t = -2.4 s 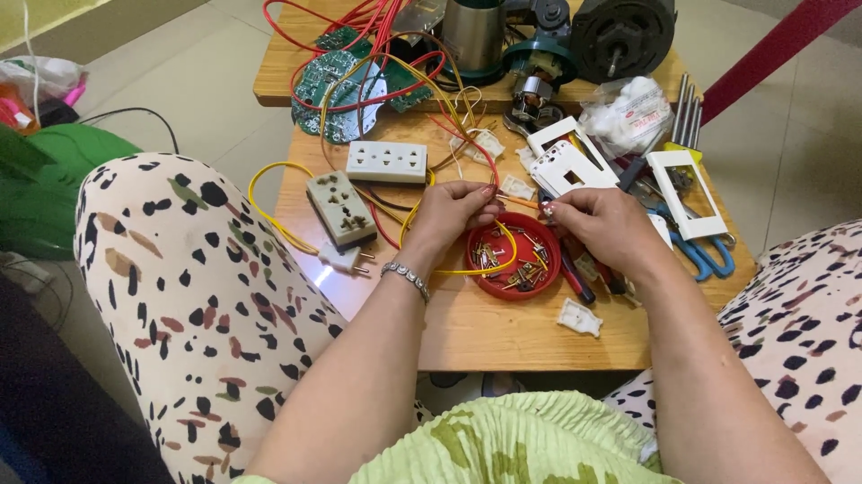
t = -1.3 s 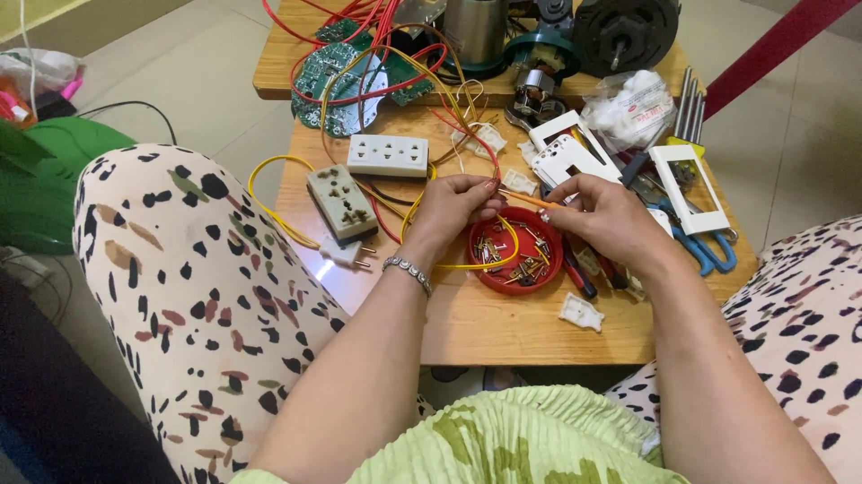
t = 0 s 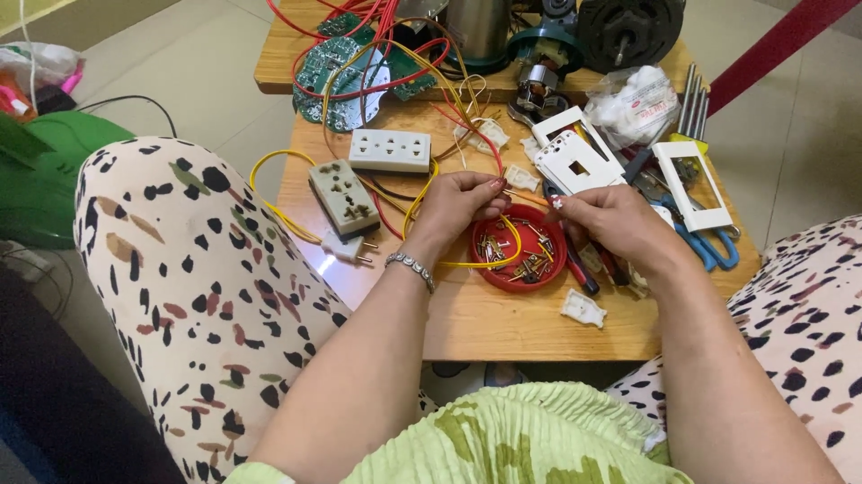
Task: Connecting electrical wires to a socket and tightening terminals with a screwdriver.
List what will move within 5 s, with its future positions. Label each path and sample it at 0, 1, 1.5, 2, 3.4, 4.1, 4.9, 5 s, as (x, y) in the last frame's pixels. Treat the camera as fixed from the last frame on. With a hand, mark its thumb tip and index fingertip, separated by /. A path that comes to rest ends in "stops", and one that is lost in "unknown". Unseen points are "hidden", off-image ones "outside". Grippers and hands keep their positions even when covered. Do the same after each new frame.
orange-handled screwdriver: (537, 203) (541, 204) (534, 199) (538, 205) (543, 204) (556, 178) (526, 157) (526, 157)
left hand: (497, 183)/(497, 182) (497, 185)/(497, 182) (495, 180)/(495, 180) (498, 182)/(497, 180) (503, 184)/(501, 182) (487, 170)/(483, 168) (508, 149)/(501, 146) (502, 149)/(495, 148)
right hand: (561, 209)/(558, 226) (561, 208)/(553, 212) (552, 219)/(546, 208) (553, 209)/(546, 206) (561, 208)/(557, 222) (567, 198)/(562, 174) (520, 188)/(511, 186) (522, 186)/(513, 183)

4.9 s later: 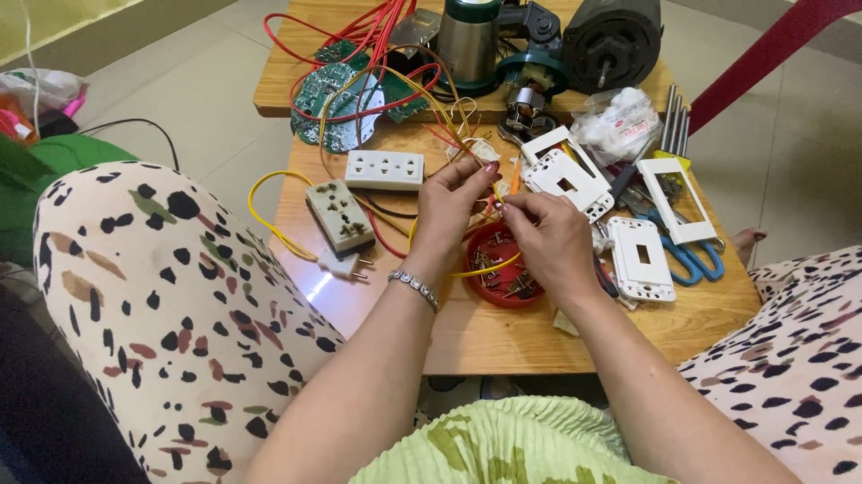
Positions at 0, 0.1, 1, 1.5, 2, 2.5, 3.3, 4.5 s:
yellow wire: (496, 268) (495, 267) (497, 267) (499, 270) (503, 262) (521, 242) (524, 253) (511, 248)
left hand: (498, 169)/(491, 165) (492, 169)/(486, 167) (491, 168)/(487, 166) (492, 168)/(488, 162) (461, 157)/(459, 152) (479, 188)/(480, 190) (478, 190)/(477, 183) (486, 210)/(489, 200)
right hand: (511, 207)/(502, 204) (512, 205)/(504, 202) (513, 208)/(507, 202) (509, 208)/(503, 198) (521, 205)/(513, 198) (567, 180)/(565, 175) (552, 204)/(557, 185) (533, 204)/(528, 197)

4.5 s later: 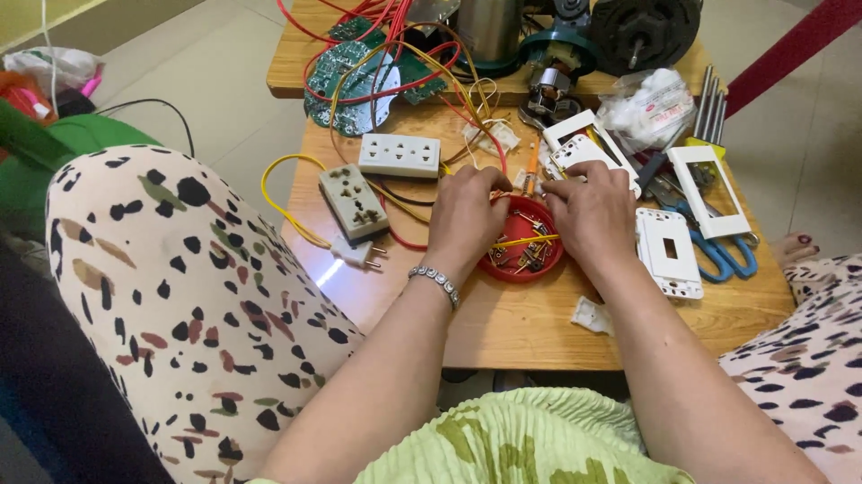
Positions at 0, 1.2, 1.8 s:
left hand: (502, 200)/(505, 190) (509, 207)/(511, 202) (485, 199)/(485, 190)
right hand: (550, 196)/(545, 188) (526, 189)/(528, 190) (548, 188)/(552, 158)

